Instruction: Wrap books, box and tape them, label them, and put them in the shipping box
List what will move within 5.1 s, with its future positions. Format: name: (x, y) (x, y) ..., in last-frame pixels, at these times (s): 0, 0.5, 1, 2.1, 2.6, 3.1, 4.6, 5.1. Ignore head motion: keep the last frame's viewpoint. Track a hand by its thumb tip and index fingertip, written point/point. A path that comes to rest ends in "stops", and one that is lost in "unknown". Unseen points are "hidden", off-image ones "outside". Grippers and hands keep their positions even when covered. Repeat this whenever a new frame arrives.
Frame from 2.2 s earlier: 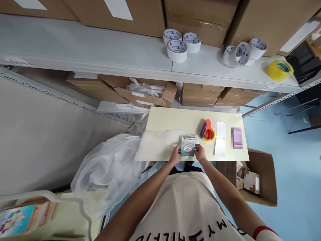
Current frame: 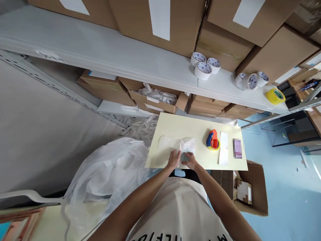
small teal book: (187, 153) (188, 153) (193, 151) (183, 149) (170, 148) (167, 132) (167, 125) (167, 125)
white foam wrapping sheet: (180, 151) (181, 152) (188, 151) (183, 147) (170, 147) (168, 131) (167, 125) (167, 125)
left hand: (181, 150)/(181, 151) (185, 150)/(183, 151) (190, 153)/(189, 152) unknown
right hand: (181, 163)/(182, 155) (189, 160)/(192, 153) (193, 158)/(195, 153) (183, 156)/(184, 152) (172, 158)/(175, 151) (166, 142)/(172, 134) (187, 181)/(186, 174) outside

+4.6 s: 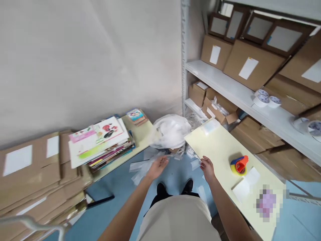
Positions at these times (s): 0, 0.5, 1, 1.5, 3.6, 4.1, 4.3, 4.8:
small cardboard box with white labels: (30, 164) (30, 164) (30, 164) (34, 178) (212, 152) (221, 147) (225, 145) (221, 145)
left hand: (169, 160)/(168, 158) (82, 198)/(89, 191) outside outside/(3, 208) (197, 138)/(195, 137) unknown
right hand: (202, 159)/(203, 157) (130, 171)/(137, 164) (39, 208)/(53, 194) (38, 191)/(47, 179) (240, 172)/(242, 167) unknown

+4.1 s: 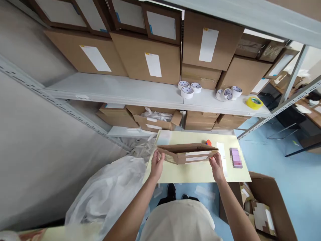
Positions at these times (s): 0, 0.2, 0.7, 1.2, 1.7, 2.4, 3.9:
small cardboard box with white labels: (188, 159) (188, 152) (186, 151) (186, 151) (186, 155) (186, 157) (188, 160)

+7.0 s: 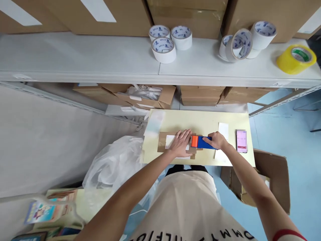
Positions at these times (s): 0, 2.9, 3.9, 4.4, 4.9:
left hand: (193, 154)/(193, 132) (150, 139)/(150, 138) (170, 156)/(157, 136) (172, 152)/(162, 133) (152, 135)/(149, 130)
right hand: (204, 138)/(210, 143) (198, 147)/(199, 142) (182, 154)/(193, 140) (176, 143)/(180, 126) (164, 159)/(157, 141)

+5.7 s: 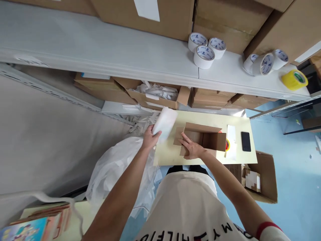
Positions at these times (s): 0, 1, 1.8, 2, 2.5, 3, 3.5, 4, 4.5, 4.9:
small teal book: (164, 125) (199, 140) (199, 139) (199, 139) hidden hidden hidden hidden hidden hidden
white foam wrapping sheet: (165, 123) (200, 140) (199, 139) (199, 139) hidden hidden hidden hidden hidden hidden
orange and blue tape dispenser: (227, 145) (227, 145) (227, 145) (227, 145) (227, 145) (222, 140) (231, 132) (214, 134) (213, 135) (211, 137)
left hand: (161, 131)/(157, 126) (192, 141)/(195, 135) (180, 152)/(170, 136) (188, 156)/(184, 137) (185, 139)/(180, 128) (192, 144)/(195, 132) (194, 145)/(196, 135) (195, 145)/(196, 134) (202, 129)/(202, 132) (181, 132)/(180, 135)
right hand: (185, 158)/(178, 140) (205, 154)/(218, 136) unknown

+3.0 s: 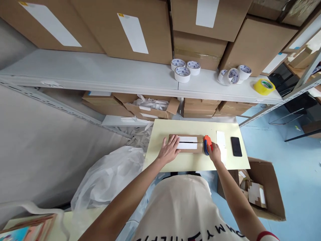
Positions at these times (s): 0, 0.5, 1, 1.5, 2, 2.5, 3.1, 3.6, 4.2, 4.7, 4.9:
orange and blue tape dispenser: (208, 145) (213, 135) (191, 136) (191, 137) (191, 139) (190, 141) (209, 141) (217, 142) (213, 142) (222, 143) (214, 137)
left hand: (178, 149)/(181, 138) (180, 151)/(183, 141) (181, 151)/(182, 139) (184, 133)/(186, 136) (167, 138)/(168, 142) (172, 141)/(168, 136) (182, 154)/(179, 133) (199, 153)/(197, 137) (200, 152)/(201, 144) (200, 153)/(202, 144) (201, 153)/(203, 140)
right hand: (207, 146)/(207, 142) (216, 136)/(214, 140) (192, 128)/(201, 135) (193, 131)/(202, 137) (193, 134)/(201, 140) (191, 136)/(199, 141) (207, 137)/(213, 143) (213, 140)/(218, 145) (209, 139)/(212, 139) (212, 138)/(217, 138) (213, 136)/(217, 138)

